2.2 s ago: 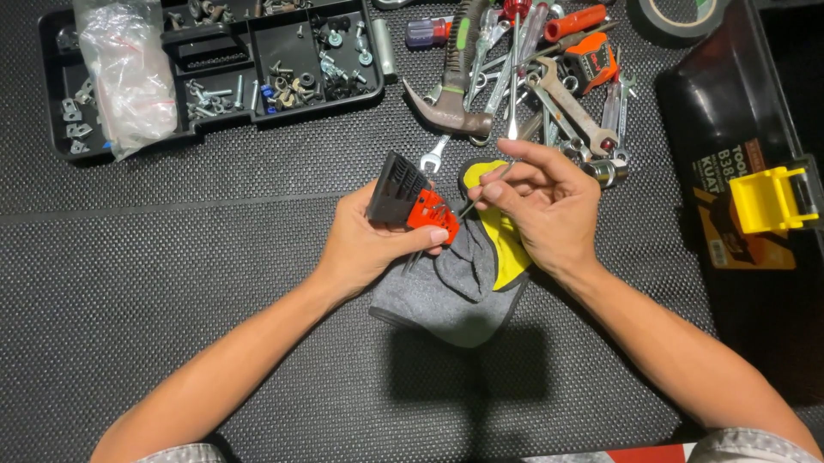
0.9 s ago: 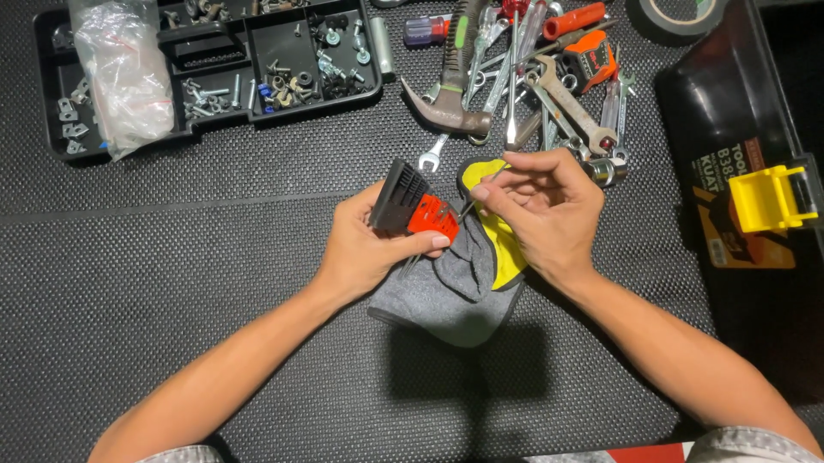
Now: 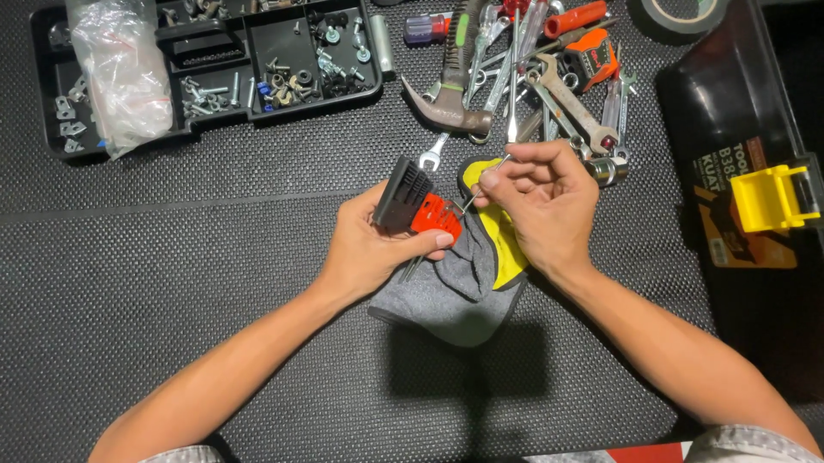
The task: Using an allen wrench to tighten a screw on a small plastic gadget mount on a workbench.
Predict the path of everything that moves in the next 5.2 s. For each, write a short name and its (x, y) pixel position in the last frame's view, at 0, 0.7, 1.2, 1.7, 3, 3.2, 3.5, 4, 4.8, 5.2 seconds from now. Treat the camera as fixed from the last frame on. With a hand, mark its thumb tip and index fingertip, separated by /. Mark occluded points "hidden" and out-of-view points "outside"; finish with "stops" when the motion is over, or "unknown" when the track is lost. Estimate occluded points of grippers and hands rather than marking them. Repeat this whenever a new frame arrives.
black and red hex key holder: (417, 207) (417, 209) (418, 209) (415, 204) (404, 195) (405, 196) (405, 200) (407, 203) (414, 203) (415, 201)
thin silver allen key: (484, 184) (478, 188) (470, 197) (458, 206) (441, 223) (440, 223) (443, 224) (446, 225) stops
left hand: (449, 240)/(434, 207) (452, 242)/(434, 207) (452, 243)/(434, 208) (450, 239)/(431, 209) (437, 221)/(418, 195) (438, 223)/(419, 197) (440, 224)/(421, 191) (439, 231)/(424, 184) (448, 230)/(437, 187) (451, 228)/(442, 191)
right hand: (485, 177)/(508, 148) (475, 191)/(497, 156) (466, 202)/(486, 170) (467, 202)/(475, 176) (466, 204)/(454, 199) (464, 205)/(451, 207) (464, 210)/(455, 204) (463, 220)/(456, 209) (465, 208)/(460, 211) (466, 202)/(462, 204)

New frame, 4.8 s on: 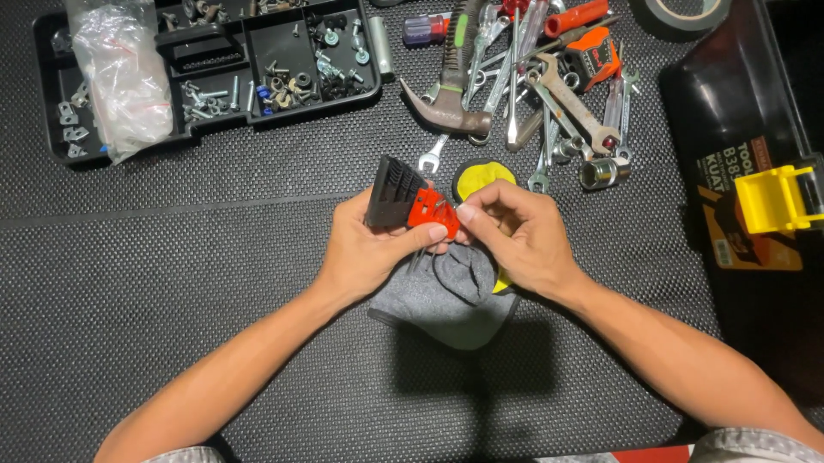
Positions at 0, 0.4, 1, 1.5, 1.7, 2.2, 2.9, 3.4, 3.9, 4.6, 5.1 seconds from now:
black and red hex key holder: (412, 206) (413, 203) (410, 207) (414, 205) (415, 208) (419, 211) (410, 215) (411, 218) stops
thin silver allen key: (447, 224) (448, 223) (445, 228) (446, 229) (448, 229) (451, 229) (442, 248) (441, 253) (467, 207) (479, 195) (479, 195)
left hand: (447, 233)/(435, 189) (450, 230)/(440, 193) (446, 231)/(440, 195) (452, 231)/(449, 209) (455, 229)/(449, 213) (463, 230)/(461, 227) (450, 233)/(452, 226) (450, 239)/(453, 235) stops
right hand: (463, 210)/(458, 213) (464, 204)/(461, 206) (460, 213)/(454, 221) (466, 204)/(456, 217) (468, 203)/(458, 214) (473, 198)/(463, 207) (458, 212)/(451, 202) (463, 218)/(451, 212) (467, 205)/(470, 171) (489, 177)/(489, 160) (487, 179)/(494, 154)

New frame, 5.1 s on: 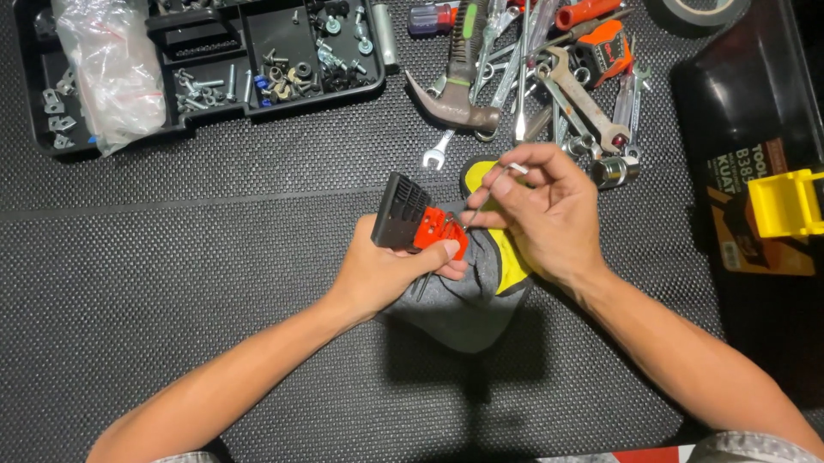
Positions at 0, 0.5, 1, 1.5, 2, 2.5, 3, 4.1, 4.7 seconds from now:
thin silver allen key: (487, 195) (484, 200) (483, 196) (484, 197) (483, 196) (489, 194) (489, 201) (449, 236) (448, 242)
left hand: (458, 246)/(460, 240) (460, 248)/(461, 240) (461, 246)/(461, 238) (465, 247)/(465, 239) (464, 243)/(463, 237) (464, 235)/(463, 231) (458, 241)/(458, 234) (461, 239)/(461, 233) (459, 237)/(457, 221)
right hand: (495, 179)/(502, 153) (493, 184)/(502, 156) (479, 213)/(499, 158) (476, 215)/(497, 161) (474, 222)/(497, 162) (484, 207)/(509, 157) (485, 210)/(515, 160) (465, 219)/(465, 192) (470, 211)/(455, 211)

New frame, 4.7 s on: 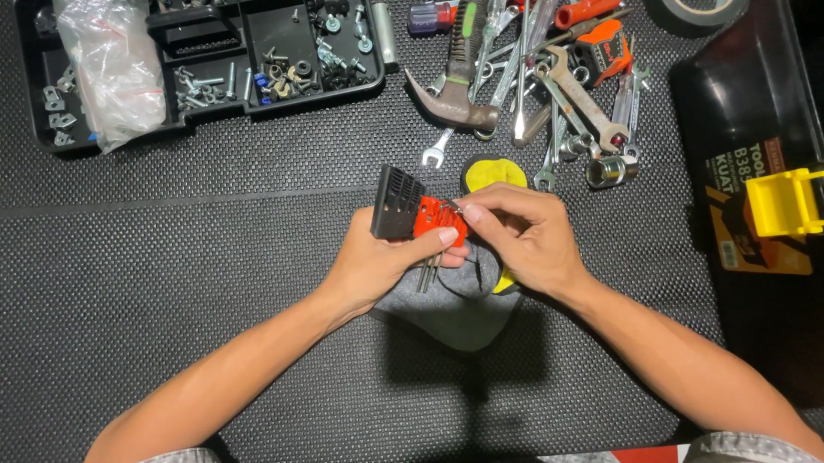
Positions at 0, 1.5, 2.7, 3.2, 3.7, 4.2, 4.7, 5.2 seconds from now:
thin silver allen key: (447, 239) (495, 193) (446, 233) (441, 243) (444, 245) (449, 246) (448, 243) (443, 248)
left hand: (458, 235)/(456, 219) (460, 249)/(460, 232) (456, 232)/(454, 216) (456, 230)/(455, 214) (462, 241)/(457, 229) (461, 233)/(456, 225) (459, 230)/(459, 223) (460, 238)/(456, 236)
right hand: (469, 208)/(454, 209) (529, 159)/(520, 156) (468, 211)/(466, 198) (477, 216)/(456, 214) (456, 214)/(456, 203) (469, 210)/(460, 189) (477, 213)/(472, 193) (464, 214)/(455, 202)

